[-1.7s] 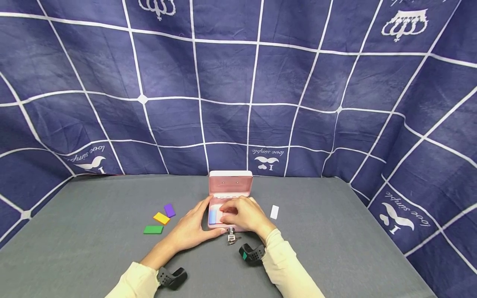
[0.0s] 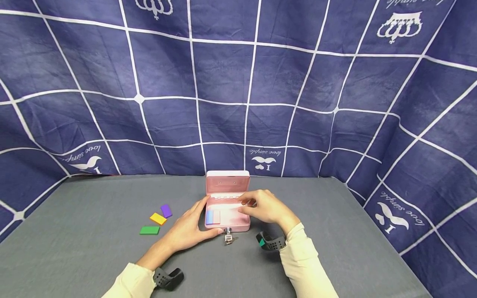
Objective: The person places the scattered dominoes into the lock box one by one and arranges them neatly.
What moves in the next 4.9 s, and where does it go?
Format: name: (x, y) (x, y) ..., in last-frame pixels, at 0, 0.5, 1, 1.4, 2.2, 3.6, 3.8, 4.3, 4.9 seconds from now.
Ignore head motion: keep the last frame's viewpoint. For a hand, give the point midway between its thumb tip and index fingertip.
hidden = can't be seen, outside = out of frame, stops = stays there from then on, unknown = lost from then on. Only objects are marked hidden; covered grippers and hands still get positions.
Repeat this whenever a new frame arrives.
right hand: (236, 208) (247, 204) (256, 207) (257, 209) (261, 215) (267, 219) (267, 219) (266, 215) (261, 206)

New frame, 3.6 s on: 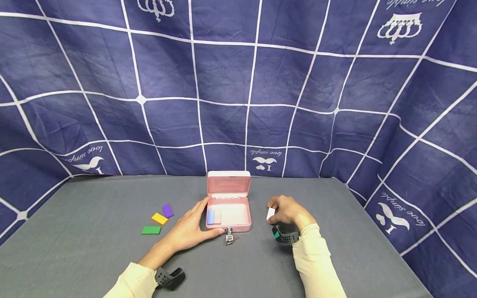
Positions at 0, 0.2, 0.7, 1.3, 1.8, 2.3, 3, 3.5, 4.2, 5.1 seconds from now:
white domino: (271, 214) (271, 213) (270, 211) (266, 204) (263, 201) (257, 201) (248, 201) (244, 201) (240, 202) (227, 213)
right hand: (268, 219) (268, 219) (267, 215) (262, 206) (258, 203) (252, 202) (244, 203) (240, 204) (235, 205) (223, 215)

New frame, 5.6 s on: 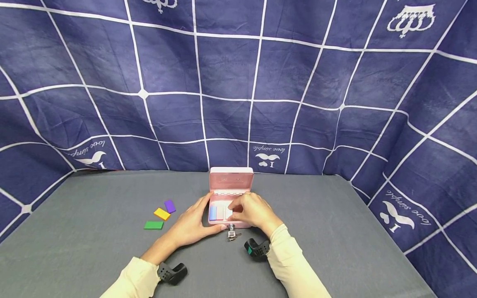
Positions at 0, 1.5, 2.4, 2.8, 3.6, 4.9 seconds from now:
right hand: (225, 217) (222, 209) (232, 207) (233, 206) stops

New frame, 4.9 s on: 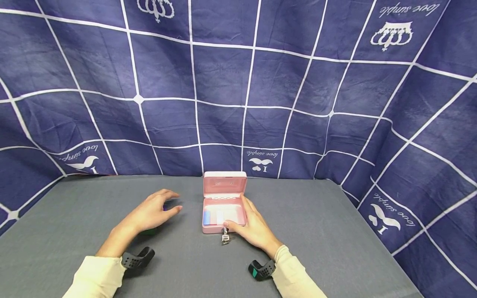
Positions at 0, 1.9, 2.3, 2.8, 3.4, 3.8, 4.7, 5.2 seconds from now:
green domino: hidden (137, 235) (144, 227) (154, 215) (154, 214) (156, 211) (165, 205) (170, 203)
yellow domino: (155, 218) (155, 218) (157, 217) (163, 214) (164, 213) (166, 213) stops
left hand: (175, 203) (140, 220) (145, 217) (155, 217) (155, 215) (156, 212) (165, 209) (169, 205)

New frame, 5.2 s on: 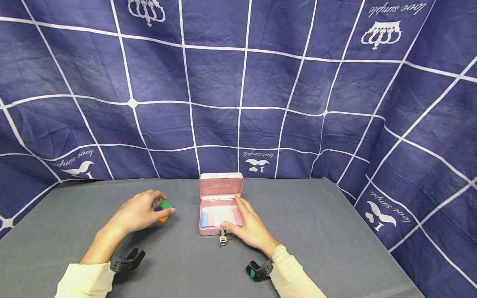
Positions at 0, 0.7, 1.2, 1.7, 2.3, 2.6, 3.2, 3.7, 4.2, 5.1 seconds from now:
green domino: (165, 205) (172, 202) (178, 200) (186, 201) (203, 203) (209, 205) (217, 207) (221, 209) (227, 209) (235, 213)
left hand: (165, 208) (171, 204) (177, 203) (186, 204) (203, 207) (209, 209) (217, 212) (221, 212) (227, 211) (235, 217)

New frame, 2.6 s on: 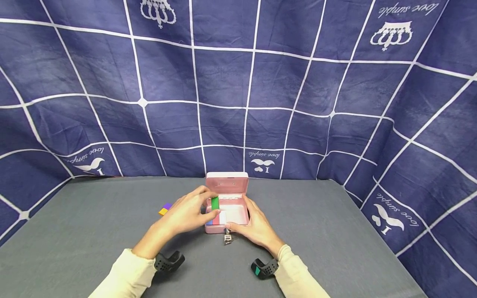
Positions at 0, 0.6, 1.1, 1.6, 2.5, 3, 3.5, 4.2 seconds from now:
green domino: (215, 203) (223, 206) (227, 208) (232, 208) (240, 212) (244, 212) (246, 216) (247, 217)
left hand: (215, 207) (223, 211) (226, 210) (232, 210) (240, 216) (243, 219) (244, 222) (240, 225)

